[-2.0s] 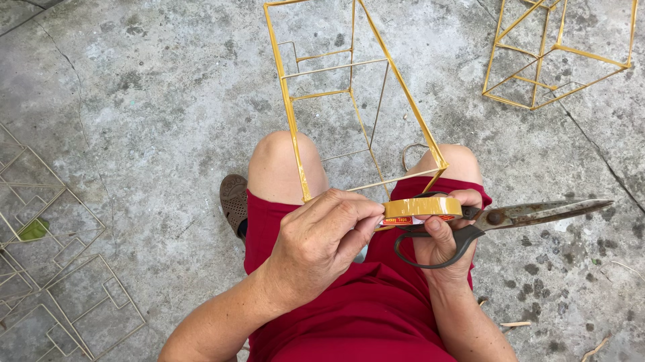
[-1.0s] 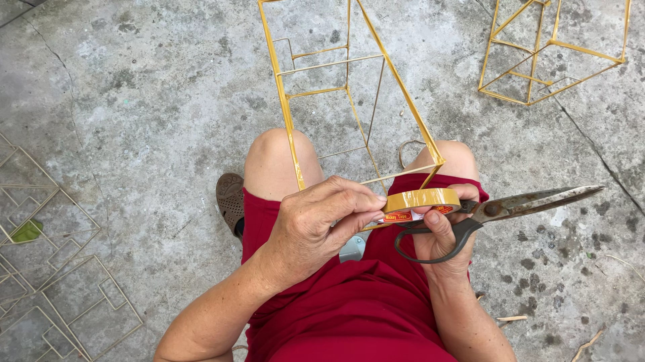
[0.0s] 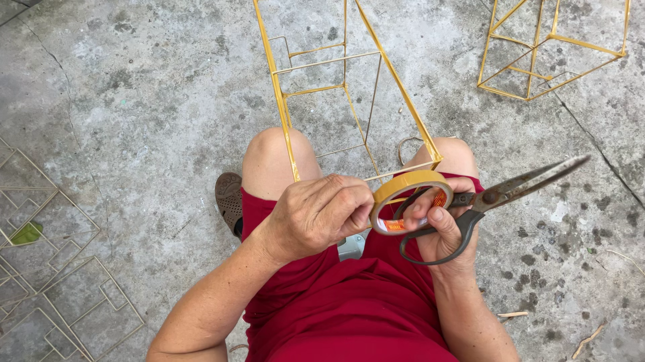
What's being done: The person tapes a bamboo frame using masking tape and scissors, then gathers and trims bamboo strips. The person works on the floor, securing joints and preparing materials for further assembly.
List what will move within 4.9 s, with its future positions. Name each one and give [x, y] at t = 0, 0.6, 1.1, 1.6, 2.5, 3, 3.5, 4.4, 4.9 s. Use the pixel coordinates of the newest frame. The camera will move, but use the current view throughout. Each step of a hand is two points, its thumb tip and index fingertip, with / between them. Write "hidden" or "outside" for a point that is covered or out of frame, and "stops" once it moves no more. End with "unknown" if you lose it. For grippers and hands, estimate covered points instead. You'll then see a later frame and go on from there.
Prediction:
yellow tape roll: [411, 202] [297, 219] [159, 270] [111, 257] [228, 240] [514, 188] [501, 174] [545, 204] [536, 215]
large metal scissors: [490, 198] [374, 203] [271, 261] [233, 239] [339, 208] outside [616, 156] [634, 207] [608, 226]
taped bamboo box frame: [343, 103] [343, 103] [308, 101] [302, 99] [317, 109] [323, 107] [340, 117] [383, 135] [404, 155]
left hand: [368, 200]/[359, 197] [251, 213]/[243, 210] [80, 249]/[97, 240] [36, 234]/[29, 207] [187, 226]/[209, 243] [249, 217]/[271, 229] [298, 217]/[318, 219] [443, 246]/[424, 250] [539, 251]/[533, 225]
right hand: [433, 211]/[443, 188] [334, 224]/[337, 205] [199, 297]/[219, 264] [169, 278]/[196, 235] [270, 241]/[279, 215] [561, 187]/[573, 140] [535, 188]/[557, 161] [570, 213]/[594, 187] [554, 227]/[571, 203]

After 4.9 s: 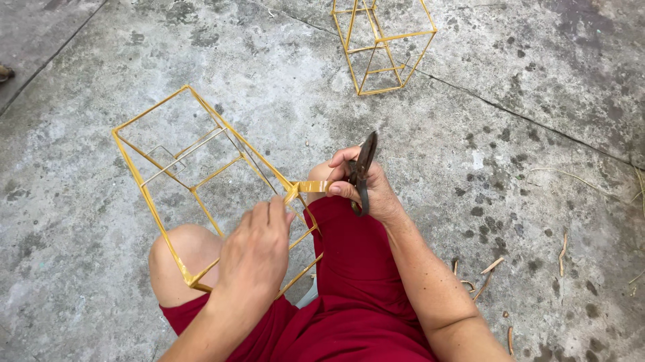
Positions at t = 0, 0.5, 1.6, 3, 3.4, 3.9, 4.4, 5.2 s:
yellow tape roll: [315, 187] [327, 191] [337, 154] [28, 113] [61, 114] outside [6, 245] [189, 273]
large metal scissors: [363, 169] [374, 174] [375, 199] [258, 189] [312, 230] [368, 281] [329, 289] [286, 276]
taped bamboo box frame: [222, 191] [232, 189] [227, 177] [212, 204] [192, 206] [186, 191] [168, 183] [187, 203]
left hand: [295, 218]/[280, 202] [312, 202]/[303, 219] [319, 172]/[320, 165] [57, 139]/[43, 135] [78, 144]/[73, 138] [23, 189]/[13, 185] [84, 266]/[70, 265] [175, 319]/[163, 314]
right hand: [331, 189]/[334, 166] [344, 192]/[347, 165] [359, 231]/[359, 189] [260, 203]/[269, 193] [293, 238]/[287, 228] [338, 273]/[340, 268] [324, 284]/[317, 272] [250, 292]/[255, 248]

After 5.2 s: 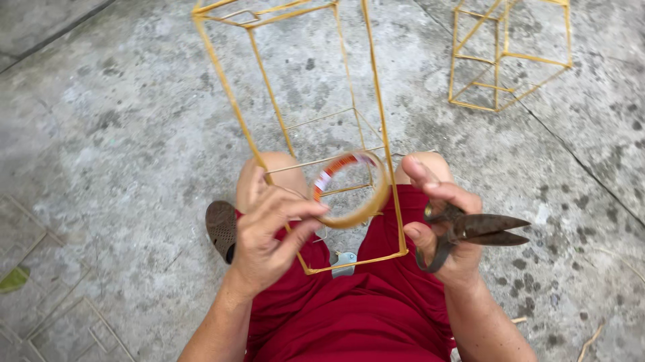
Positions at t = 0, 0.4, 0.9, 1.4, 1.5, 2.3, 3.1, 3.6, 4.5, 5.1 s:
yellow tape roll: [351, 189] [297, 223] [248, 173] [266, 153] [301, 140] [391, 119] [393, 134] [400, 139] [328, 188] [255, 204]
large metal scissors: [460, 230] [365, 190] [303, 147] [312, 102] [345, 85] [446, 100] [431, 150] [434, 149] [372, 128] [257, 179]
taped bamboo box frame: [312, 131] [305, 131] [305, 131] [309, 118] [311, 117] [309, 118] [311, 119] [315, 123] [319, 106] [304, 126]
left hand: [318, 224]/[319, 215] [258, 236]/[256, 212] [198, 169]/[187, 159] [225, 153]/[215, 145] [230, 149]/[219, 142] [250, 140]/[242, 141] [280, 154]/[270, 136] [377, 128]/[378, 125] [279, 192]/[277, 169] [218, 186]/[235, 182]
right hand: [407, 231]/[433, 192] [336, 223]/[335, 190] [272, 176]/[276, 150] [290, 140]/[286, 114] [334, 124]/[323, 97] [412, 127]/[420, 97] [402, 153]/[418, 131] [408, 157]/[424, 135] [361, 182]/[352, 139] [251, 213]/[265, 167]

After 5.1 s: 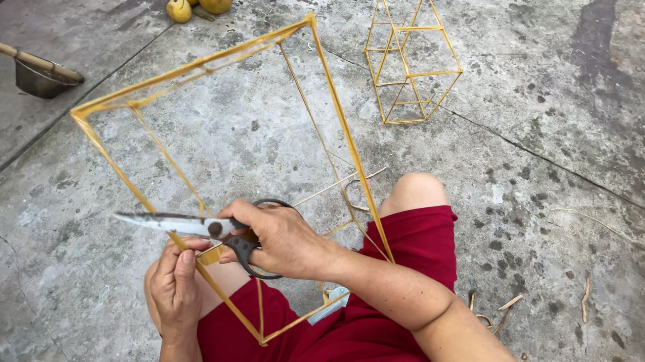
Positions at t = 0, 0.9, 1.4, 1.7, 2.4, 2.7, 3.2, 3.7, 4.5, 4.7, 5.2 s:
yellow tape roll: [220, 251] [374, 136] [362, 135] [367, 134] [351, 143] [352, 146] [354, 144] [359, 140] [366, 134] [360, 127] [332, 136]
large metal scissors: [216, 229] [409, 106] [394, 110] [398, 108] [381, 131] [375, 144] [375, 144] [379, 141] [399, 118] [396, 102] [369, 102]
taped bamboo box frame: [257, 176] [242, 180] [252, 174] [251, 173] [256, 162] [259, 160] [272, 153] [282, 146] [280, 147] [288, 138] [335, 141]
left hand: [187, 250]/[203, 242] [196, 233]/[199, 229] [202, 227]/[208, 220] [203, 228]/[188, 224] [222, 222]/[217, 222] [229, 219]/[222, 212] [278, 191]/[276, 167] [326, 163]/[323, 141] [353, 147]/[349, 144] [350, 148]/[344, 143] [305, 141]/[302, 160]
right hand: [217, 260]/[220, 217] [388, 137]/[393, 110] [371, 134]/[380, 109] [377, 134]/[385, 108] [360, 145]/[368, 130] [356, 155]/[366, 141] [357, 157]/[364, 144] [361, 154]/[367, 142] [379, 137]/[380, 123] [381, 130]/[378, 113] [351, 134]/[346, 109]

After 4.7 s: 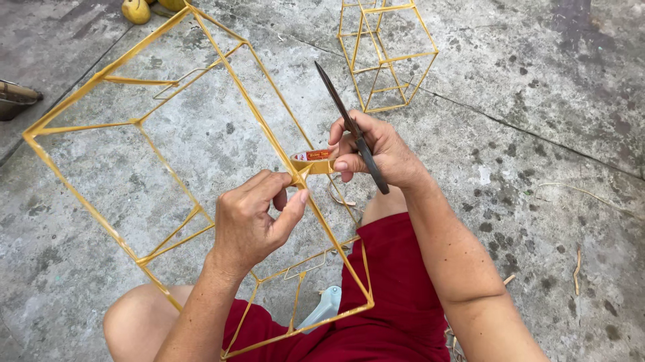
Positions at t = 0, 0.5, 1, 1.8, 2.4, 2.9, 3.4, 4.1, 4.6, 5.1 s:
yellow tape roll: [314, 161] [271, 190] [246, 268] [379, 183] [364, 184] [336, 193] [350, 205] [362, 186] [357, 187] [367, 182]
large metal scissors: [353, 129] [312, 144] [263, 222] [429, 154] [406, 156] [381, 179] [378, 213] [400, 179] [412, 187] [428, 150]
taped bamboo box frame: [222, 191] [279, 191] [249, 215] [236, 221] [243, 216] [243, 207] [254, 198] [265, 195] [270, 184] [274, 191]
left hand: [302, 193]/[294, 187] [239, 200]/[243, 216] [228, 273]/[230, 273] [207, 285]/[202, 282] [216, 271]/[181, 247] [226, 263]/[212, 265] [229, 259]/[206, 232] [353, 206]/[327, 190] [340, 177]/[319, 145] [348, 173]/[352, 162]
right hand: [338, 165]/[335, 141] [292, 187]/[286, 153] [252, 252]/[244, 207] [389, 191]/[388, 143] [378, 187]/[383, 153] [352, 198]/[360, 174] [349, 227]/[355, 196] [371, 196]/[374, 170] [380, 198]/[388, 177] [393, 167]/[399, 146]

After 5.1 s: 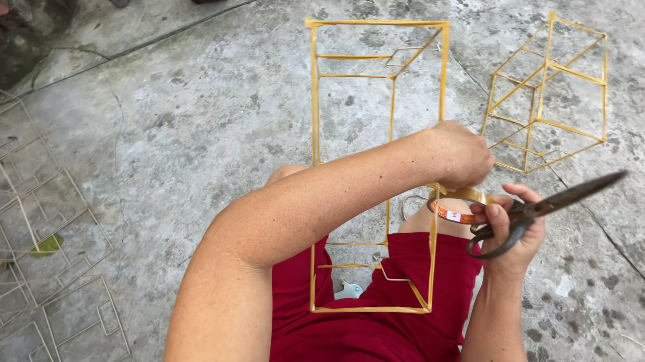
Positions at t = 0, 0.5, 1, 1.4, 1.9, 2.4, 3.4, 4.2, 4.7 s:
yellow tape roll: [459, 205] [473, 189] [480, 204] [502, 176] [450, 67] [210, 87] [304, 94] [309, 102] [332, 115]
large metal scissors: [536, 210] [518, 270] [451, 244] [450, 233] [459, 170] [422, 150] [327, 120] [341, 77] [351, 96]
taped bamboo box frame: [378, 166] [369, 170] [369, 170] [369, 170] [371, 167] [379, 121] [346, 101] stops
left hand: [448, 187]/[457, 181] [441, 185]/[459, 178] [440, 189]/[460, 193] [469, 176]/[485, 173] [432, 89]/[433, 73] [227, 122]/[221, 116] [285, 118]/[289, 104] [276, 102]/[271, 87] [298, 100]/[300, 97]
right hand: [492, 206]/[509, 192] [476, 273]/[489, 249] [441, 255]/[430, 245] [439, 232]/[427, 247] [429, 173]/[437, 158] [399, 171]/[398, 148] [299, 72]/[304, 80] [320, 102]/[320, 99] [334, 113]/[333, 107]

